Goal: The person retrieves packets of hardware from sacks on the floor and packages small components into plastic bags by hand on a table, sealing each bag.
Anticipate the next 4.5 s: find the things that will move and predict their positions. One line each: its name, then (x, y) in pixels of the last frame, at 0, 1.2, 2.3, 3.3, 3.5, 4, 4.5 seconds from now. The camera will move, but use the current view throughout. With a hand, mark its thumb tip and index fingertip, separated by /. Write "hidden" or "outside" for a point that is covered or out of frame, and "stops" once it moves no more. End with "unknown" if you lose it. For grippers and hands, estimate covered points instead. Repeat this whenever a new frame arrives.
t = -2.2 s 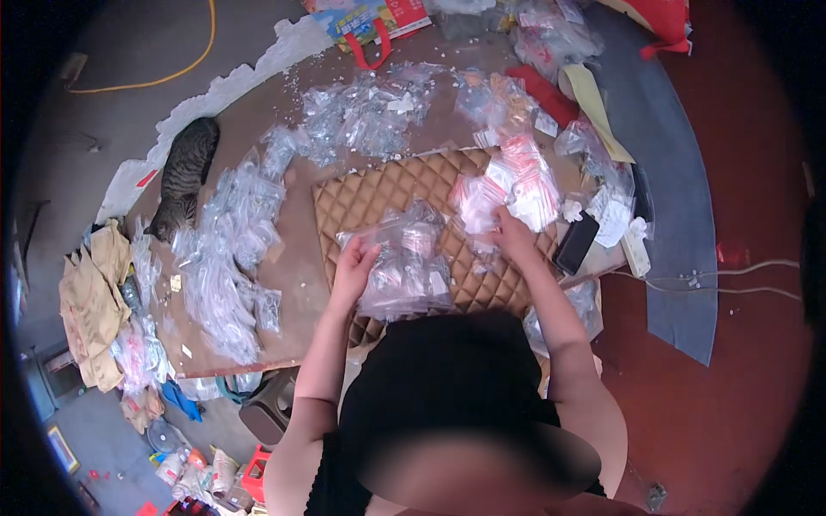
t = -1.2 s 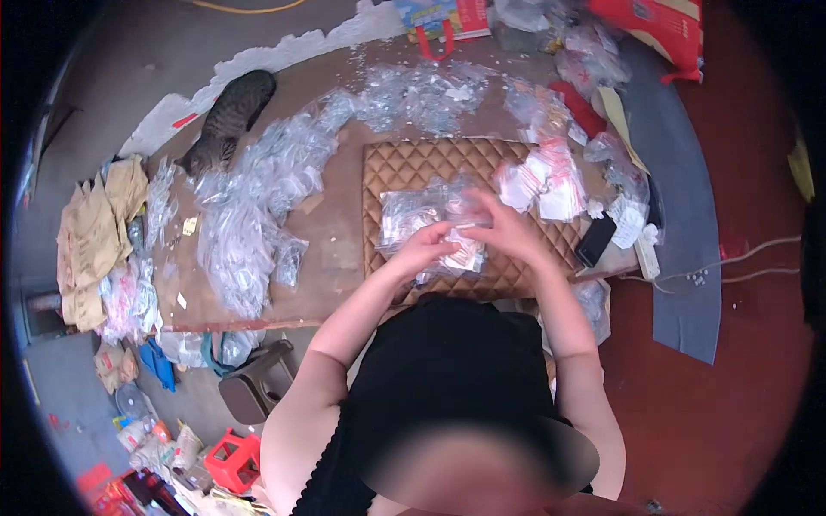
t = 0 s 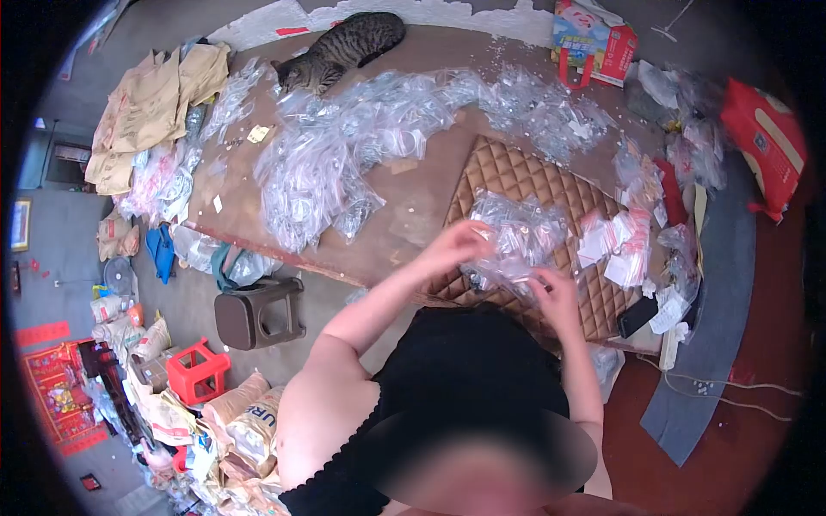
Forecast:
clear plastic zip bag: hidden hidden hidden hidden hidden (530, 250) (557, 238)
small clear plastic bag: (519, 277) (590, 290) (591, 286) (591, 286) (591, 286) hidden hidden
left hand: (479, 252)/(481, 238) (496, 244)/(506, 227) (507, 271)/(528, 268) (495, 267)/(498, 254) (531, 261)/(533, 239) (518, 255)/(521, 247) (533, 217)/(535, 212)
right hand: (530, 285)/(530, 272) (588, 298)/(589, 293) (532, 266)/(529, 255) (542, 261)/(546, 257) (544, 260)/(549, 255) (549, 266)/(555, 260) (594, 257)/(600, 250)

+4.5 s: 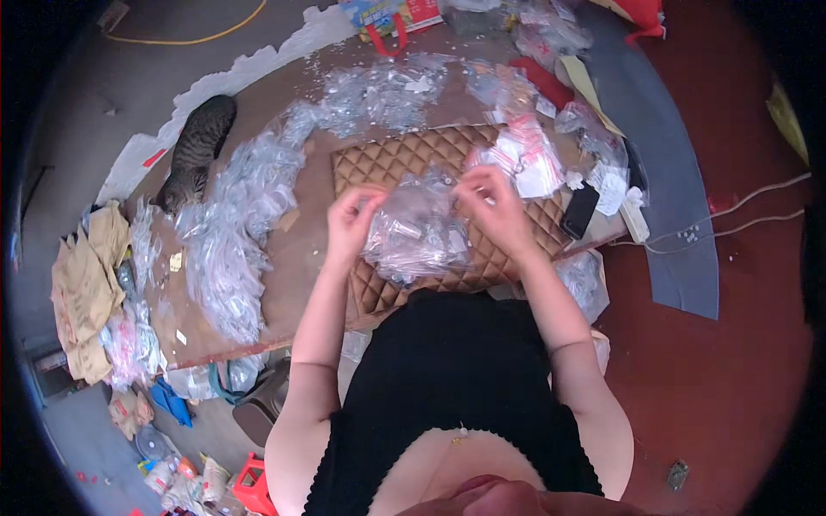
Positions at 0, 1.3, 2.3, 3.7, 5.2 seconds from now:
clear plastic zip bag: (416, 206) (397, 157) (406, 177) (434, 217) (244, 207)
small clear bag with red strip: hidden hidden (490, 173) (459, 207) (487, 242)
left hand: (383, 203)/(383, 197) (393, 162)/(392, 157) (394, 175)/(399, 176) (408, 209)/(425, 215) (252, 214)/(250, 207)
right hand: (463, 198)/(465, 188) (414, 91)/(412, 91) (507, 174)/(495, 161) (456, 220)/(459, 213) (488, 246)/(494, 242)

